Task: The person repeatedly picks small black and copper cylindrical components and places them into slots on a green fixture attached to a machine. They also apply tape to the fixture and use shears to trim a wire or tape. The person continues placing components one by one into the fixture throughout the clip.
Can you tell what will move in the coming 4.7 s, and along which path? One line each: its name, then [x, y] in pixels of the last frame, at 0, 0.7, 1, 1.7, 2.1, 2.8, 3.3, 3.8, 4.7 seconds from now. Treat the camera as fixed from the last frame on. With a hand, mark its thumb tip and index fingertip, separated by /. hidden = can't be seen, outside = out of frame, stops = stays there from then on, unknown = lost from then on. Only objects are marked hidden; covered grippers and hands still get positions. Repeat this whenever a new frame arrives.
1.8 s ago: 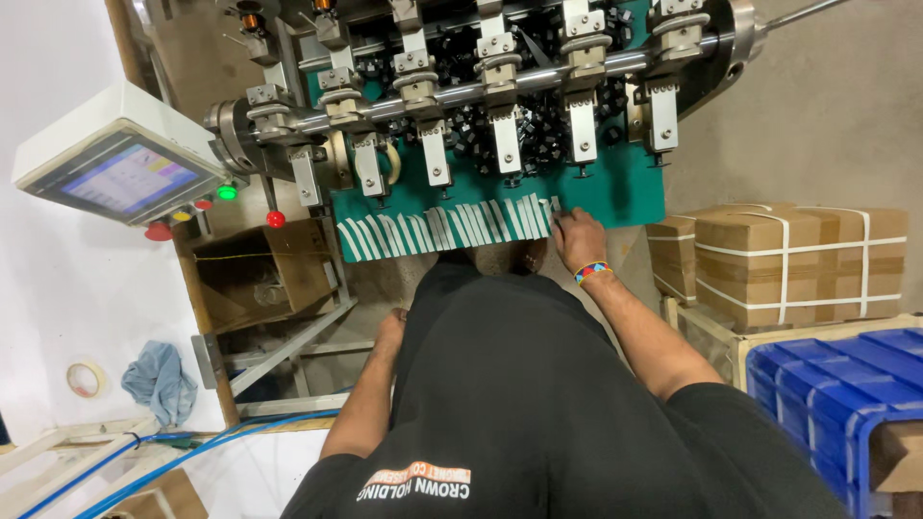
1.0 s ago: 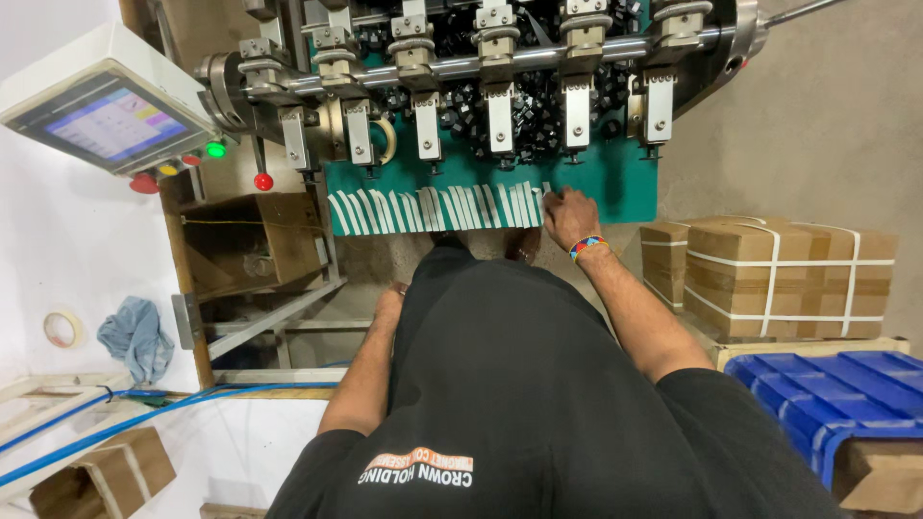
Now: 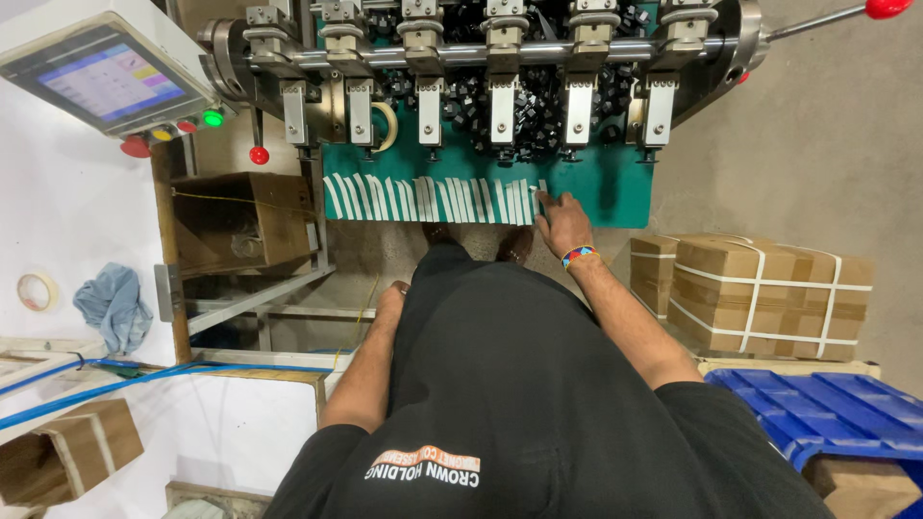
left hand: [422, 287]/[412, 278] [421, 278]/[411, 271] [405, 261]/[398, 255] [375, 236]/[378, 233] [372, 229]/[373, 234] [399, 206]/[407, 215] [410, 231]/[405, 249] stops
right hand: [535, 214]/[536, 187] [541, 221]/[536, 197] [560, 263]/[567, 256] [511, 240]/[521, 249] [520, 257]/[524, 271] [532, 223]/[538, 233] [551, 228]/[558, 243] [552, 236]/[556, 246] [541, 228]/[548, 239]

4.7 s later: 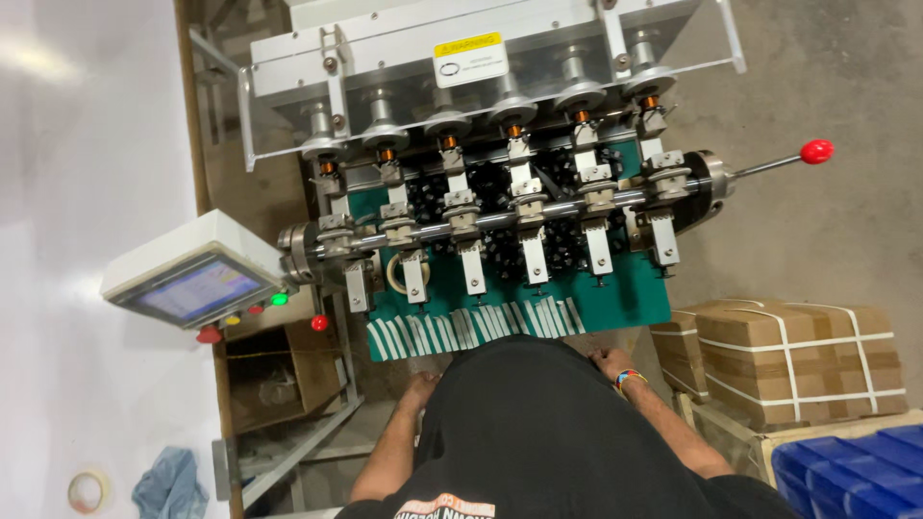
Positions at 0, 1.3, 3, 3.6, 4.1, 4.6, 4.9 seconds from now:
black-handled metal shears: [554, 187] hidden hidden hidden hidden hidden [553, 306]
left hand: [451, 364]/[448, 377] [314, 262]/[344, 274] [259, 289]/[313, 276] [465, 402]/[455, 419] [476, 382]/[467, 381] [472, 388]/[466, 387] [456, 386]/[452, 384]

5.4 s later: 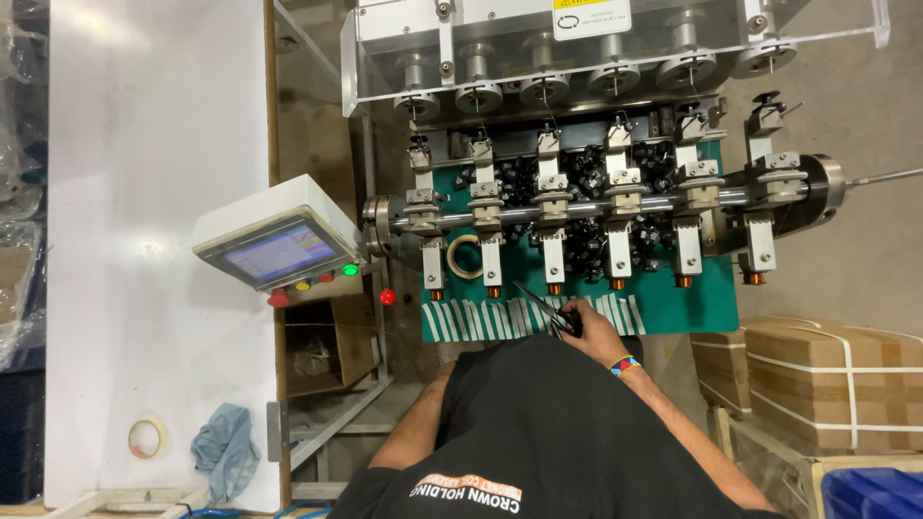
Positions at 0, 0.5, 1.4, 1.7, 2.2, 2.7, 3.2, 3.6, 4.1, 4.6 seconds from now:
black-handled metal shears: [555, 313] [546, 315] [553, 323] [550, 323] [550, 322] [554, 326] [596, 337] [875, 239] [844, 163] [872, 152]
left hand: [489, 374]/[486, 371] [482, 379]/[481, 377] [495, 348]/[490, 349] [492, 344]/[487, 347] [489, 344]/[484, 348] [491, 349]/[488, 352] [512, 352]/[507, 351] [681, 282]/[674, 280] [782, 140]/[757, 148] [750, 146]/[727, 153]
right hand: [559, 330]/[565, 305] [548, 330]/[554, 307] [555, 338]/[560, 316] [551, 336]/[557, 314] [551, 337]/[556, 316] [554, 340]/[560, 319] [610, 354]/[611, 334] [884, 273]/[897, 210] [861, 187]/[853, 147] [896, 170]/[883, 132]

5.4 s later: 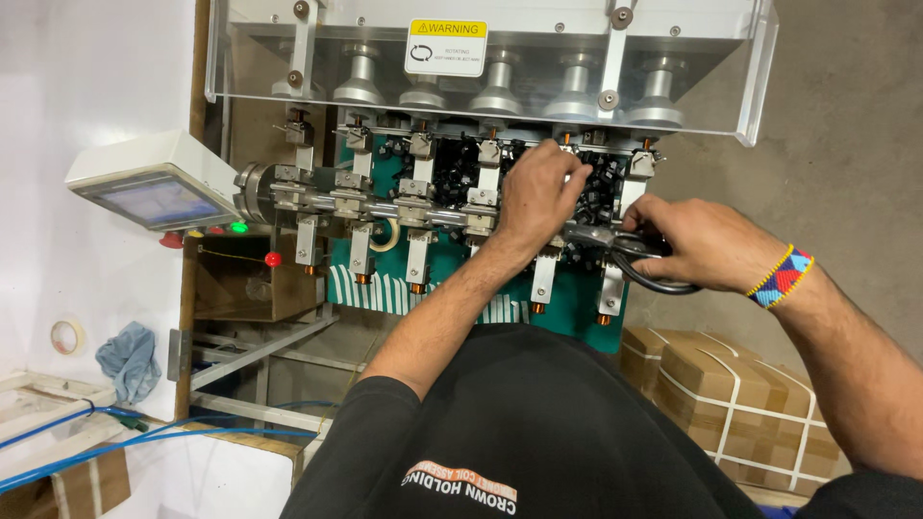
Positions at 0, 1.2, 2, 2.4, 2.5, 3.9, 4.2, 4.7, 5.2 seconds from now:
black-handled metal shears: [620, 245] [525, 218] [559, 270] [551, 280] [537, 261] [497, 271] [500, 278] [507, 292] [502, 310]
left hand: [583, 171]/[573, 173] [500, 174]/[487, 178] [516, 164]/[507, 161] [489, 171]/[485, 174] [461, 163]/[453, 165] [408, 147]/[401, 155] [417, 144]/[411, 151] [425, 165]/[418, 171] [440, 165]/[433, 170]
right hand: [633, 265]/[635, 224] [530, 248]/[548, 195] [568, 293]/[568, 249] [564, 304]/[561, 260] [541, 291]/[552, 240] [515, 294]/[511, 250] [517, 303]/[511, 257] [518, 316]/[517, 274] [514, 335]/[510, 292]

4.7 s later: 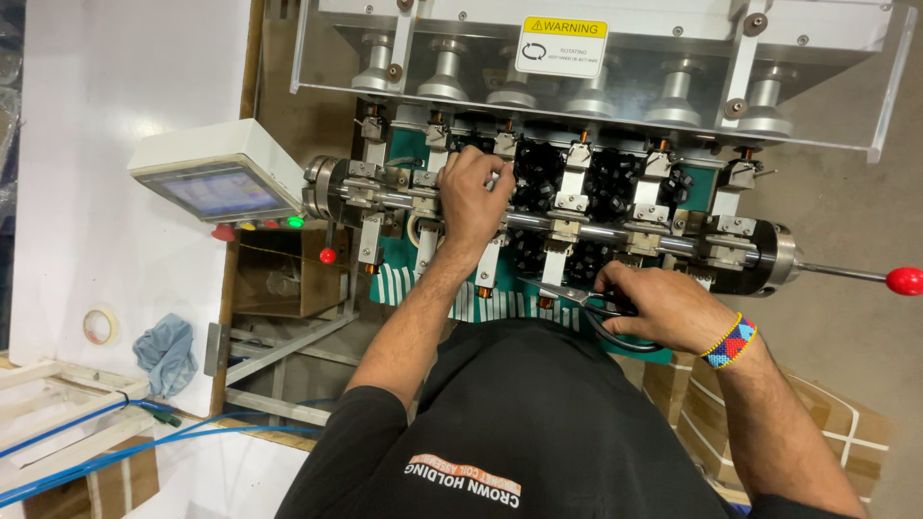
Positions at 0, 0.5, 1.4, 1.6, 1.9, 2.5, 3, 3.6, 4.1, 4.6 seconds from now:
black-handled metal shears: [591, 301] [584, 319] [542, 236] [490, 199] [470, 197] [405, 187] [463, 299] hidden hidden hidden
left hand: [510, 167]/[503, 173] [527, 168]/[519, 172] [441, 145]/[428, 155] [438, 148]/[424, 154] [446, 152]/[434, 155] [376, 145]/[366, 149] [371, 145]/[362, 150] [387, 185]/[386, 183] [645, 334]/[642, 287] [730, 335]/[727, 327]
right hand: [604, 327]/[600, 283] [598, 346]/[591, 301] [543, 276]/[568, 221] [494, 237]/[520, 182] [478, 227]/[493, 182] [408, 219]/[433, 169] [469, 320]/[476, 293] [600, 264]/[623, 253] [576, 341]/[581, 318] [662, 380]/[663, 370]

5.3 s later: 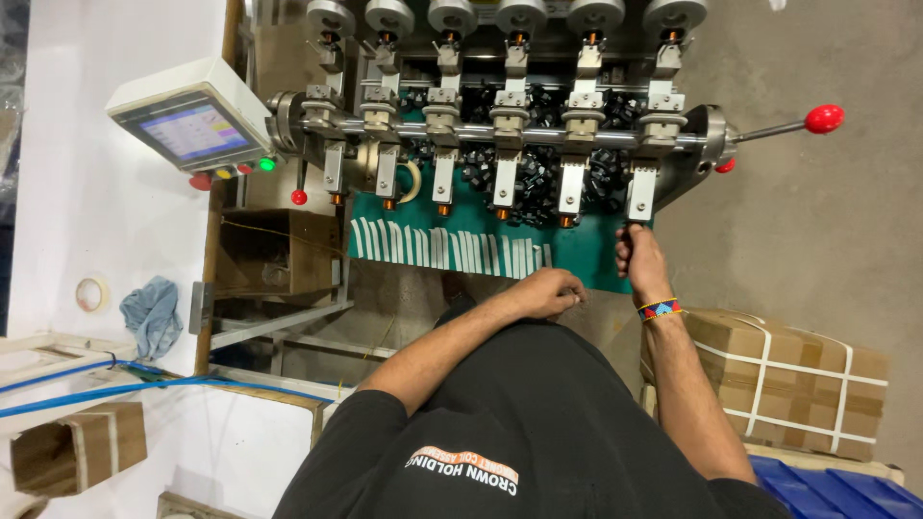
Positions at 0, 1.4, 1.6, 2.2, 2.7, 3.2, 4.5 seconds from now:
black bobbin wound with copper wire: [633, 229] [485, 233] [500, 238] [486, 265] [495, 245] [464, 245] [568, 281]
white tape strip: [548, 255] [548, 255] [548, 255] [547, 264] [510, 284] [489, 265] [565, 283]
left hand: [580, 297]/[585, 294] [486, 244]/[488, 228] [499, 250]/[498, 236] [495, 280]/[481, 245] [495, 272]/[500, 239] [473, 258]/[481, 239] [548, 275]/[549, 241]
right hand: [635, 227]/[619, 239] [487, 273]/[480, 288] [490, 277]/[483, 289] [539, 247]/[539, 244] [500, 259]/[502, 241] [493, 276]/[495, 275] [559, 288]/[564, 273]

